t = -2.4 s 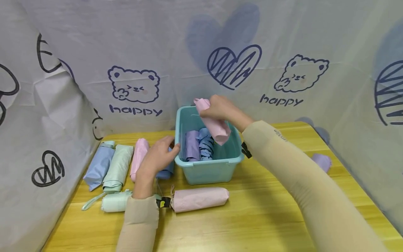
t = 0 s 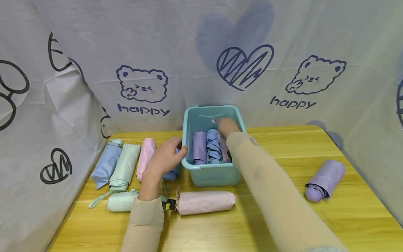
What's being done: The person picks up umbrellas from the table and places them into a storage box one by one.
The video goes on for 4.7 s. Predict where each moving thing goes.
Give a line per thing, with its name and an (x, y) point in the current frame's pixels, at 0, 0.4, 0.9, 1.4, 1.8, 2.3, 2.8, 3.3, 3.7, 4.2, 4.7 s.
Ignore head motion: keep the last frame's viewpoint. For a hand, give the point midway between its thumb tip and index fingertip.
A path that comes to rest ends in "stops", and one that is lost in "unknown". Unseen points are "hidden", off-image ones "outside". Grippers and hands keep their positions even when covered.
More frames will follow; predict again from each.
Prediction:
lavender folded umbrella: (325, 181) (325, 181) (325, 181) (325, 181) (325, 181) (325, 181) (325, 181) (325, 181) (325, 181) (325, 181) (331, 191)
right hand: (218, 131) (218, 133) (217, 131) (217, 122) (216, 114) (223, 103) (239, 107) (257, 123) (275, 136) (297, 153) (322, 166)

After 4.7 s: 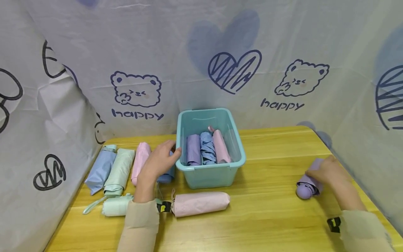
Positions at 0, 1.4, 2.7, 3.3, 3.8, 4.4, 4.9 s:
lavender folded umbrella: (312, 181) (309, 177) (278, 144) (250, 125) (231, 118) (213, 118) (202, 128)
right hand: (312, 164) (303, 170) (279, 136) (259, 122) (241, 117) (221, 118) (208, 128)

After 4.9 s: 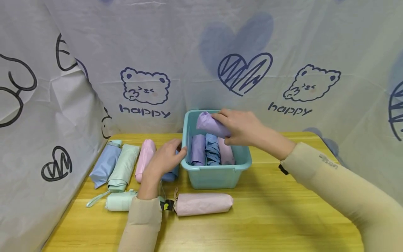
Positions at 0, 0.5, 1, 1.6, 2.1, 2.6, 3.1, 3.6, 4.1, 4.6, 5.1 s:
lavender folded umbrella: (217, 127) (211, 139) (211, 152) (208, 160) (232, 161) hidden hidden hidden hidden hidden hidden
right hand: (216, 129) (209, 139) (204, 149) (202, 157) (200, 163) unknown

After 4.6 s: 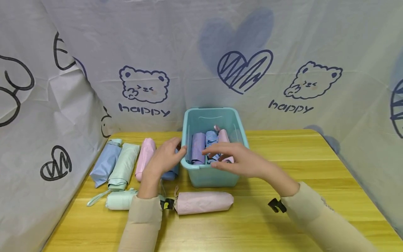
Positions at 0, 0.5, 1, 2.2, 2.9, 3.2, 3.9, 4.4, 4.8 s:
pale pink folded umbrella: (205, 203) (205, 203) (205, 203) (205, 204) (213, 206) (213, 205) (212, 194) (215, 172) (215, 155)
right hand: (205, 159) (205, 186) (205, 196) (202, 199) (211, 201) (211, 200) (212, 190) (219, 171) (219, 155)

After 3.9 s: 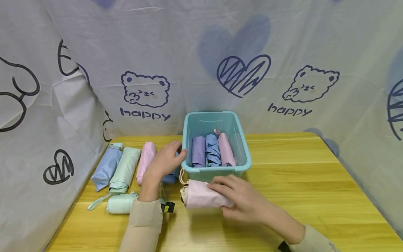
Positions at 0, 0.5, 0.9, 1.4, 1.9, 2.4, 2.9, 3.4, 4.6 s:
pale pink folded umbrella: (212, 196) (215, 174) (215, 157) (213, 146) (214, 139) (211, 137) (205, 140) (197, 148) (197, 147)
right hand: (212, 192) (219, 173) (219, 158) (214, 145) (211, 139) (206, 132) (199, 134) (193, 141) (197, 133)

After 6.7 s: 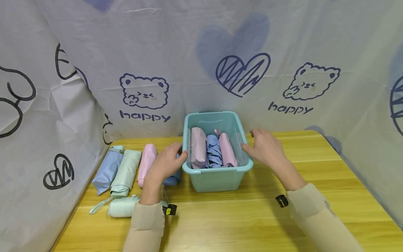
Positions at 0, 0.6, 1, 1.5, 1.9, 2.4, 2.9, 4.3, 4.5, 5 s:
blue folded umbrella: (174, 178) (174, 178) (174, 178) (174, 178) (174, 178) (174, 178) (174, 178) (180, 160) (179, 159) (179, 150)
left hand: (187, 151) (186, 150) (186, 150) (186, 150) (180, 145) (168, 141) (171, 150) (168, 150) (166, 149) (162, 141)
right hand: (243, 139) (243, 155) stops

